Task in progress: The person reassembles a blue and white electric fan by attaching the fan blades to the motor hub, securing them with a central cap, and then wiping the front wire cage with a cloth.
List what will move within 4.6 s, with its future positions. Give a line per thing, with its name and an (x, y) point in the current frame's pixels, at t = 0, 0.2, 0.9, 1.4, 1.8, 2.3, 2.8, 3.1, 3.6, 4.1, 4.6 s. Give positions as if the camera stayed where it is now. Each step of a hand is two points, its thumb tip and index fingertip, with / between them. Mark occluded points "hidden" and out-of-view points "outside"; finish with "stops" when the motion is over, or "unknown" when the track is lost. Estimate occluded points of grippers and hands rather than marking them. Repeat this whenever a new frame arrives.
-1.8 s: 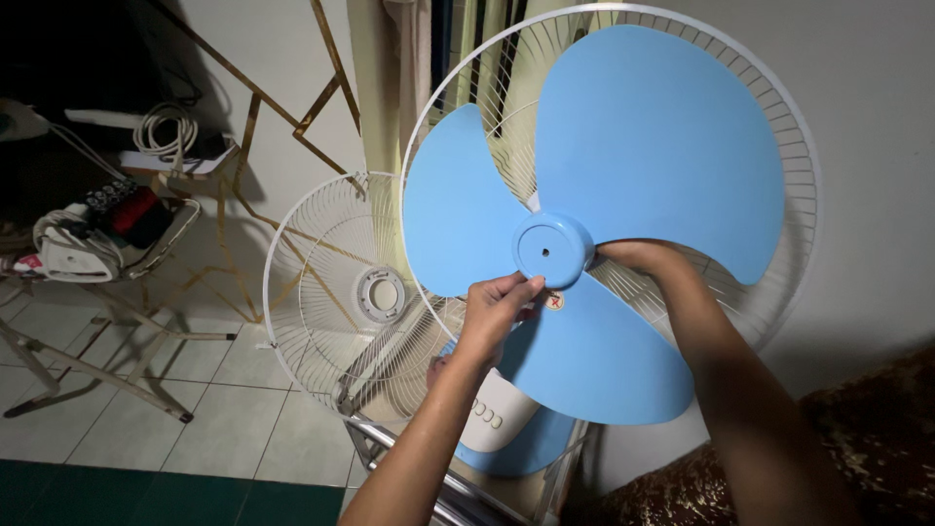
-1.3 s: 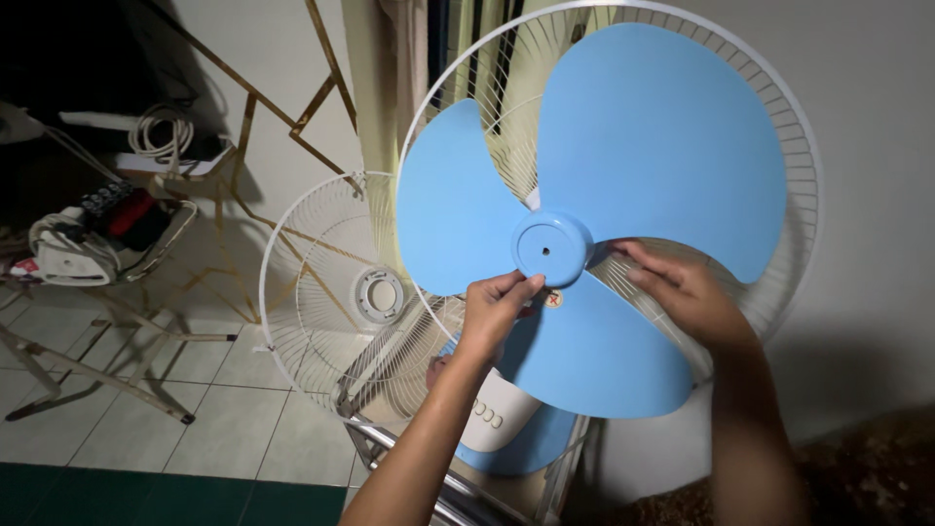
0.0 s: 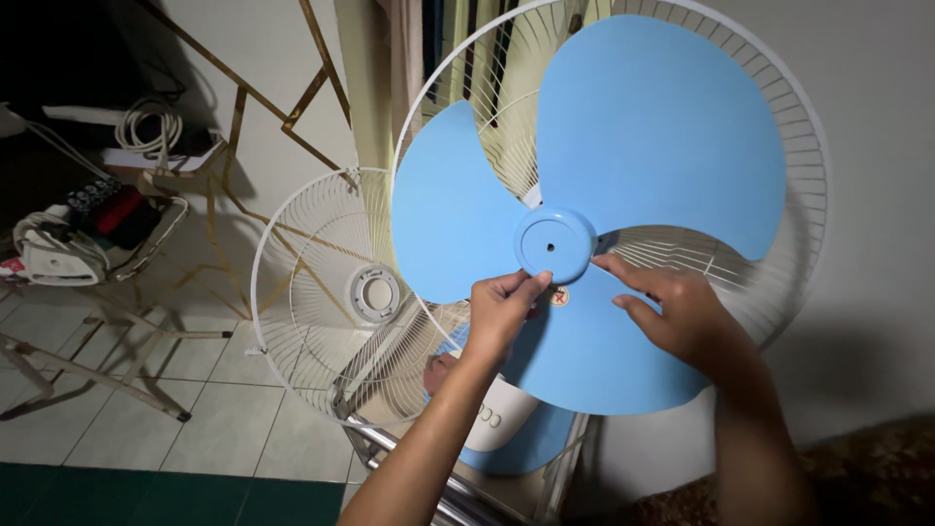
blue three-blade fan propeller: (552, 244) (555, 245) (560, 247) (567, 235) (571, 228) (577, 230) (574, 230) (578, 233) (580, 235) (576, 226) (575, 226)
left hand: (546, 277)/(552, 289) (548, 275)/(552, 289) (550, 278)/(551, 290) (479, 130)/(459, 91) (495, 73)/(505, 62) (493, 83)/(516, 67) (493, 79)/(515, 66) (497, 81)/(518, 69) (497, 85)/(516, 74) (486, 79)/(505, 75) (617, 16)/(595, 16)
right hand: (619, 305)/(600, 256) (617, 304)/(599, 258) (622, 300)/(604, 258) (602, 290)/(640, 243) (525, 253)/(606, 216) (531, 243)/(609, 213) (537, 248)/(608, 205) (533, 241)/(592, 200) (535, 245)/(598, 210) (534, 252)/(624, 212) (534, 239)/(617, 212)

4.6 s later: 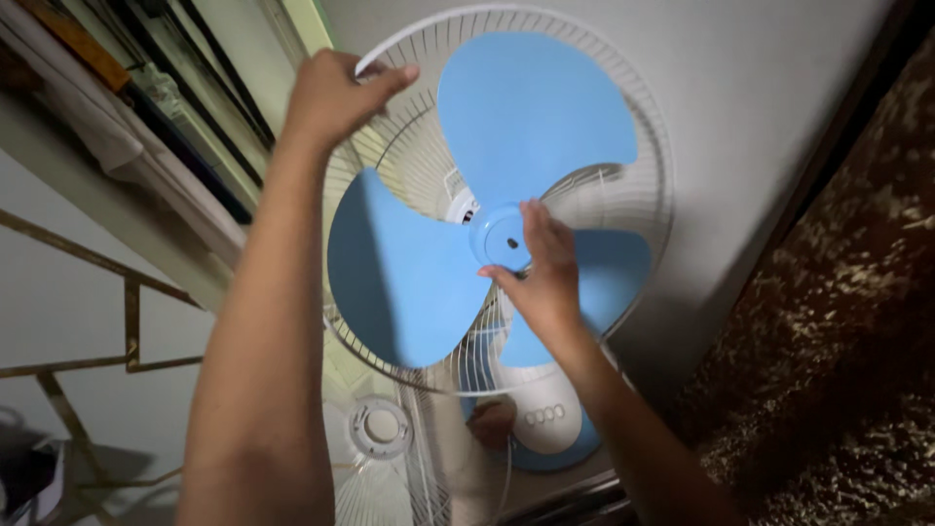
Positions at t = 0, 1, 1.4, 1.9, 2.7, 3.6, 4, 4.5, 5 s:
blue three-blade fan propeller: (507, 238) (507, 240) (508, 237) (490, 247) stops
left hand: (408, 71)/(384, 81) (408, 86)/(386, 71) (397, 124)/(355, 63) (361, 273)/(334, 232) (407, 434)/(399, 420) (502, 462)/(486, 440) (509, 470)/(491, 436) (504, 475)/(482, 444) (487, 458)/(479, 443)
right hand: (482, 272)/(527, 203) (482, 273)/(531, 206) (486, 271)/(532, 204) (516, 264)/(537, 215) (500, 309)/(499, 301) (471, 413)/(473, 414) (466, 418)/(468, 415) (465, 423)/(465, 413) (444, 418)/(435, 409)

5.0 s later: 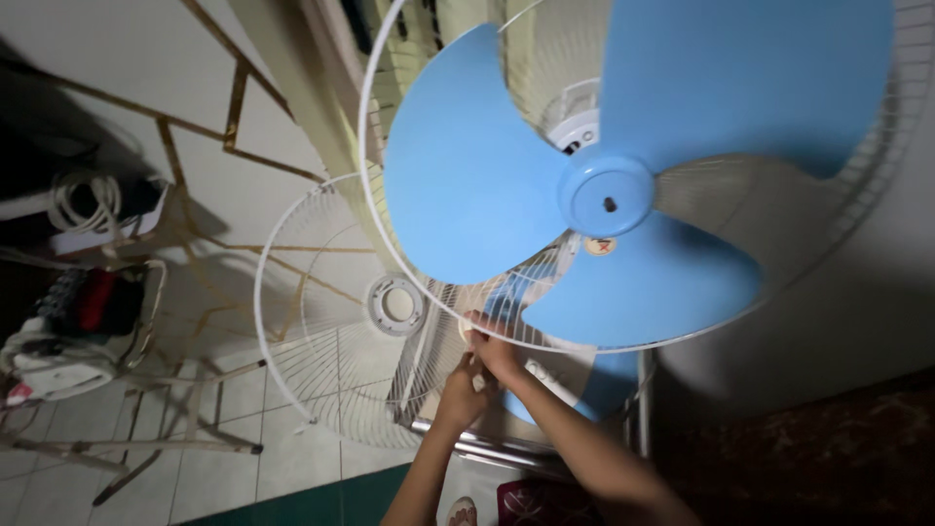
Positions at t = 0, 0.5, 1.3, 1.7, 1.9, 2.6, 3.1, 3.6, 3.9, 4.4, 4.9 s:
round cream fan blade cap: (467, 327) (407, 342) (625, 241) (621, 229) (622, 224) (622, 217) stops
left hand: (494, 386)/(493, 369) (412, 365)/(417, 349) (441, 337)/(452, 318) (438, 337)/(425, 307) (439, 336)/(420, 302) (446, 341)/(426, 301) (445, 338)/(423, 298) (444, 336)/(422, 297) (444, 336)/(422, 297) (445, 336)/(426, 297) (436, 327)/(413, 285)
right hand: (471, 329)/(467, 316) (418, 346)/(409, 322) (612, 264)/(639, 234) (609, 256)/(631, 222) (612, 248)/(634, 214) (618, 245)/(631, 209) (615, 242)/(644, 210) (623, 249)/(619, 217) (606, 246)/(613, 223) (617, 236)/(649, 208) (614, 235)/(644, 206)

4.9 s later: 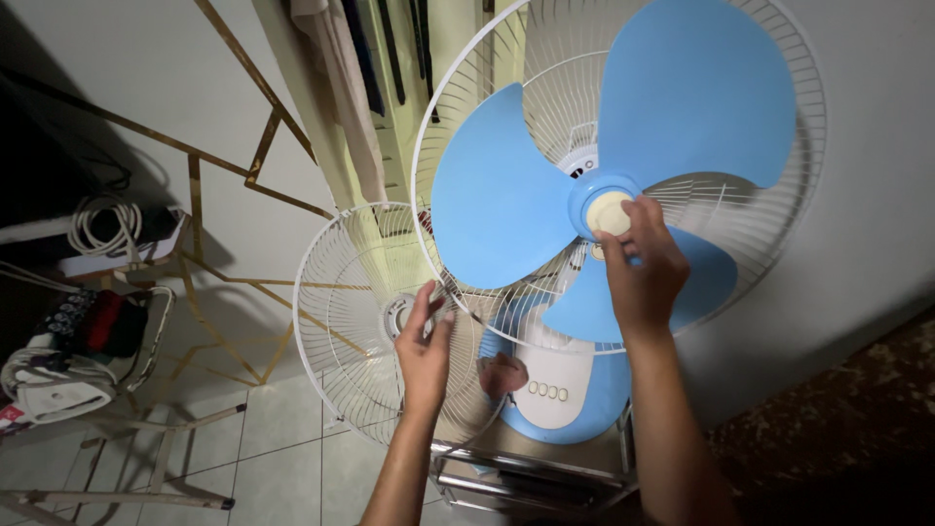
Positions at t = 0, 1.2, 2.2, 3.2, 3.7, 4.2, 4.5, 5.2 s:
left hand: (450, 318)/(430, 282) (472, 312)/(441, 267) stops
right hand: (600, 231)/(623, 206) (612, 238)/(601, 210) (601, 233)/(621, 204) (610, 238)/(614, 203) (601, 235)/(620, 204) (601, 248)/(608, 210) (602, 234)/(623, 203) (606, 236)/(622, 204)

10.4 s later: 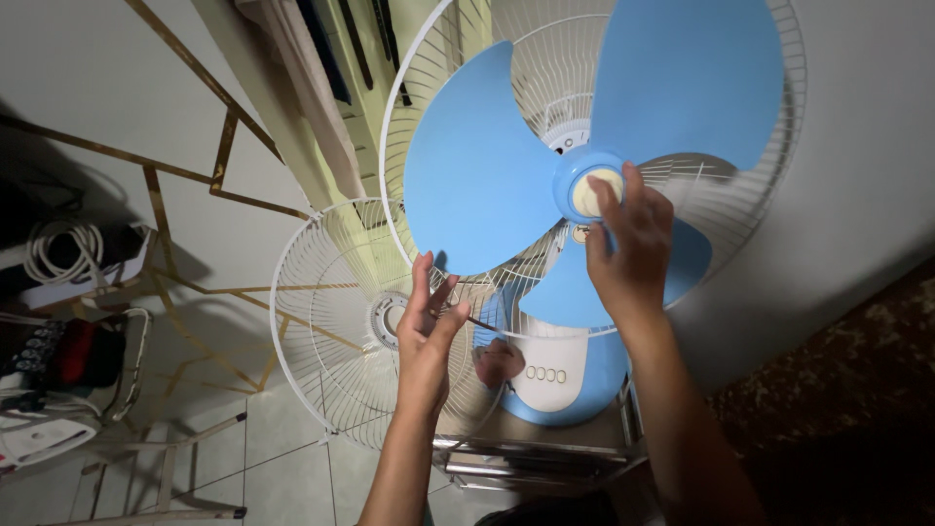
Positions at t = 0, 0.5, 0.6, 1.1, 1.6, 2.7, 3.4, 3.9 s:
right hand: (597, 227)/(594, 184) (594, 222)/(591, 191) (597, 226)/(579, 204) (584, 218)/(619, 178) (588, 229)/(607, 180) (581, 228)/(595, 183) (590, 216)/(613, 180) (580, 223)/(617, 176)

